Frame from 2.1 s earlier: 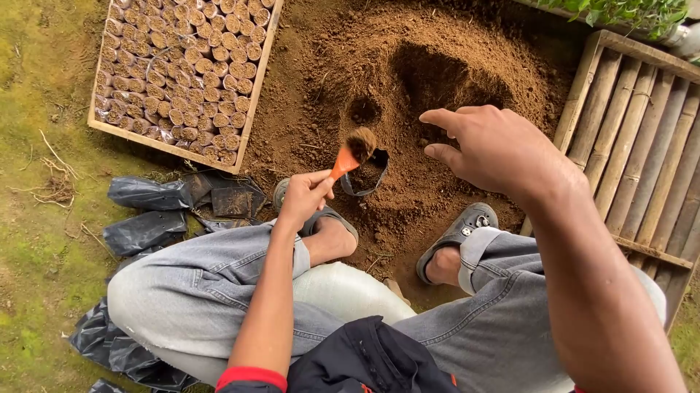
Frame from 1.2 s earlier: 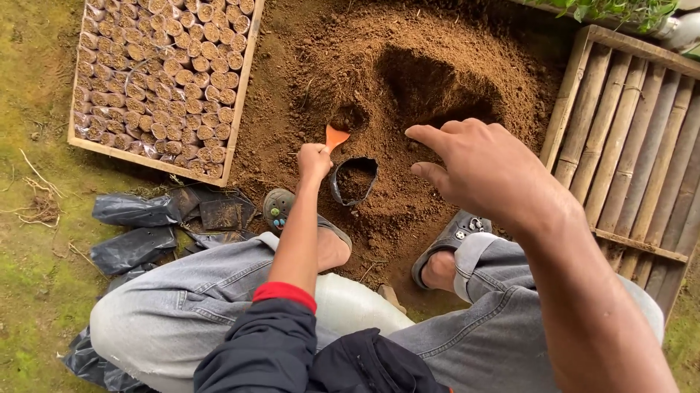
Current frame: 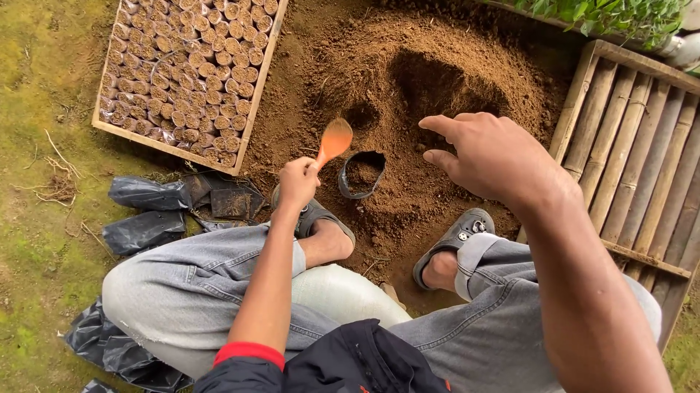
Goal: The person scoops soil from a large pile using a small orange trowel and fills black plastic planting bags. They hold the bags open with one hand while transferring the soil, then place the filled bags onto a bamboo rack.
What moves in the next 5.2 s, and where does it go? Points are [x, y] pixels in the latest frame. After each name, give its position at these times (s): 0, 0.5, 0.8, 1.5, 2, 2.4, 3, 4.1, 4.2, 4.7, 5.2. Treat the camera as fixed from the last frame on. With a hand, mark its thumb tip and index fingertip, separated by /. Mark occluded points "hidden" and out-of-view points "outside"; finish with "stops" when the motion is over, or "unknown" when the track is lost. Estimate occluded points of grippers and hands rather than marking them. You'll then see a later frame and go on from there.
small orange trowel: [330, 147] [344, 144] [348, 137] [345, 159] [335, 163] [357, 93] [400, 2] [492, 131] [441, 129] [385, 153] [403, 151]
black plastic planting bag: [362, 175] [362, 175] [362, 175] [362, 175] [362, 175] [362, 175] [362, 175] [362, 175] [362, 175] [359, 170] [378, 169]
left hand: [316, 167]/[322, 171] [335, 155]/[341, 167] [335, 148]/[343, 158] [327, 178]/[330, 197] [312, 197]/[319, 178] [346, 144]/[335, 101] [394, 110]/[383, 61] [355, 115]/[346, 91] [356, 107]/[346, 86] [352, 160]/[329, 165] [381, 159]/[353, 157]
right hand: [424, 155]/[423, 118] [422, 161]/[420, 124] [424, 160]/[421, 121] [426, 163]/[423, 124] [407, 157]/[407, 135] [353, 142]/[350, 153] [428, 42]/[427, 45] [468, 149]/[475, 153] [415, 147]/[422, 157] [365, 174]/[375, 181] [400, 172]/[393, 178]

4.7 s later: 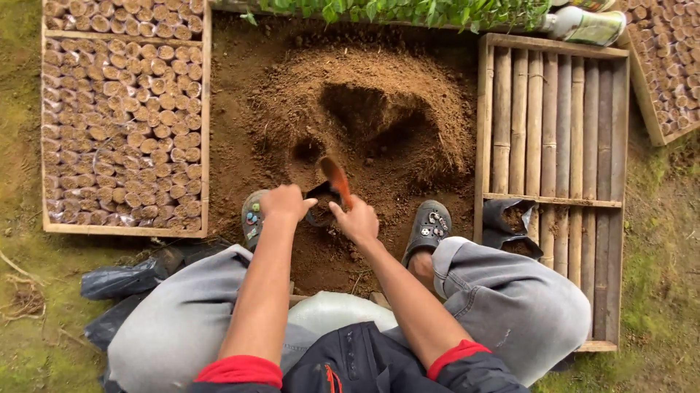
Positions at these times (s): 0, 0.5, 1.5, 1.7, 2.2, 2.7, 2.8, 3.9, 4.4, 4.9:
small orange trowel: [339, 182] [354, 176] [393, 159] [401, 151] [395, 158] [408, 174] [409, 185] [377, 213] [379, 188] [380, 218]
black plastic planting bag: [320, 204] [337, 198] [372, 176] stops
left hand: [311, 197]/[292, 208] [337, 188]/[312, 192] [363, 170]/[354, 179] [361, 168]/[354, 177] [356, 178]/[350, 188] [383, 130]/[362, 120] [372, 141]/[350, 134] [318, 171]/[302, 161] [310, 174]/[292, 168] [310, 164]/[295, 157]
right hand: [327, 207]/[338, 209] [357, 195]/[354, 202] [391, 179]/[389, 189] [395, 173]/[392, 182] [393, 182]/[388, 190] [406, 191]/[404, 190] [409, 203]/[407, 201] [383, 215]/[381, 216] [391, 195]/[378, 207] [394, 222]/[391, 224]

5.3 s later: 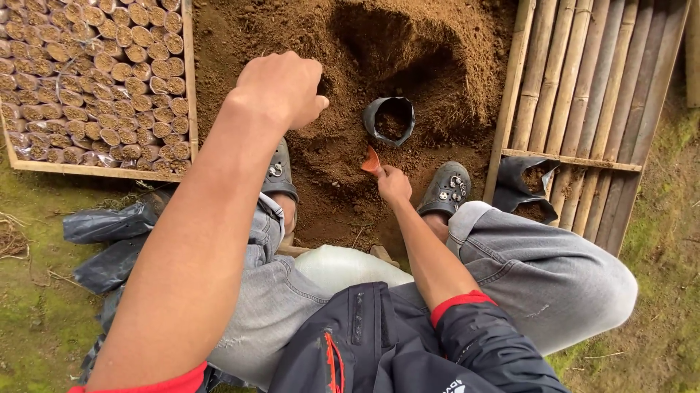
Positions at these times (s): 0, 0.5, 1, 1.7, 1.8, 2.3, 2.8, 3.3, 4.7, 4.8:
small orange trowel: [372, 165] [390, 139] [381, 172] [371, 165] [368, 165] [367, 160] [385, 140] [372, 170] [361, 157] [364, 155]
left hand: [324, 100]/[305, 89] [317, 96]/[296, 87] [316, 98]/[294, 93] [323, 95]/[303, 87] [321, 97]/[301, 91] [299, 87]/[279, 81] [299, 86]/[280, 80] [304, 91]/[284, 83] [308, 93]/[287, 88] [309, 95]/[287, 89]
right hand: [377, 166]/[377, 171] [399, 146]/[390, 153] [394, 179]/[386, 183] [378, 173]/[375, 173] [375, 174]/[373, 171] [376, 167]/[372, 164] [394, 146]/[388, 160] [380, 180]/[375, 187] [368, 165]/[363, 173] [372, 165]/[366, 174]

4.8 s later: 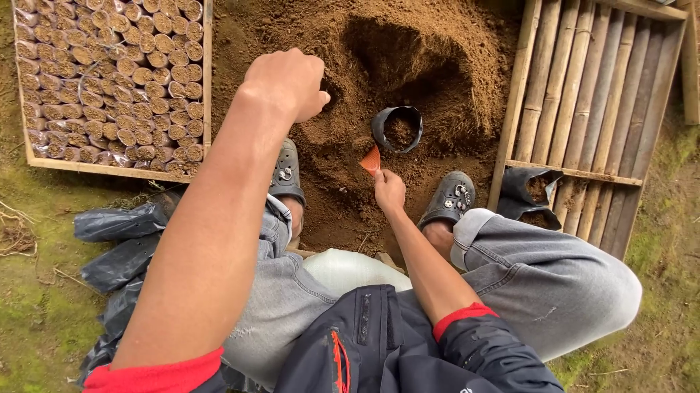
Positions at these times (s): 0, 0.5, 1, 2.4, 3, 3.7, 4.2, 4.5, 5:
small orange trowel: [372, 162] [398, 146] [380, 179] [391, 154] [370, 168] [379, 149] [376, 158] [378, 176] [368, 168]
left hand: [326, 97]/[305, 91] [324, 95]/[303, 91] [320, 97]/[301, 88] [312, 95]/[290, 91] stops
right hand: [379, 171]/[373, 179] [404, 156]/[396, 170] [389, 189]/[383, 193] [393, 164]/[393, 177] [380, 177]/[375, 189] [388, 163]/[381, 167] [384, 167]/[378, 179] [386, 188]/[382, 198] [374, 179]/[370, 188]

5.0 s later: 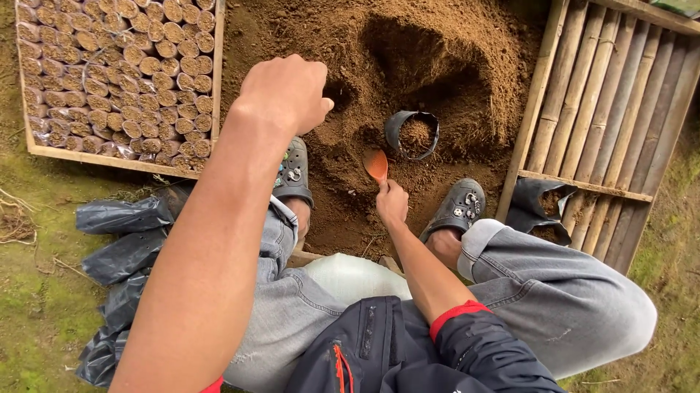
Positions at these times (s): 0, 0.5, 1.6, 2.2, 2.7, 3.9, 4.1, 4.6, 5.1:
small orange trowel: [378, 170] [375, 150] [440, 148] [431, 148] [432, 140] [425, 140] [414, 145] [378, 177] [370, 149]
right hand: [384, 182]/[379, 191] [380, 160]/[375, 173] [442, 165]/[428, 172] [436, 162]/[429, 167] [428, 165]/[438, 150] [429, 160]/[414, 163] [419, 166]/[412, 165] [386, 189]/[380, 201] [378, 162]/[370, 169]

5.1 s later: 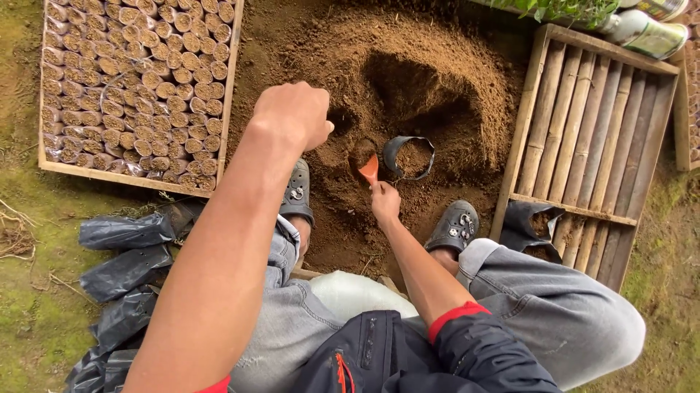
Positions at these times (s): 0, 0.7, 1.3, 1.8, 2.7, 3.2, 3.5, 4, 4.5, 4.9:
small orange trowel: [370, 170] [406, 179] [421, 163] [375, 198] [398, 175] [415, 172] [419, 172] [407, 176] [367, 183] [371, 170]
right hand: [378, 182]/[370, 189] [407, 187]/[405, 201] [425, 181]/[418, 195] [381, 213]/[376, 222] [404, 194]/[391, 201] [420, 192]/[410, 204] [420, 192]/[414, 199] [410, 196]/[403, 205] [372, 193]/[368, 204] [378, 181]/[372, 190]

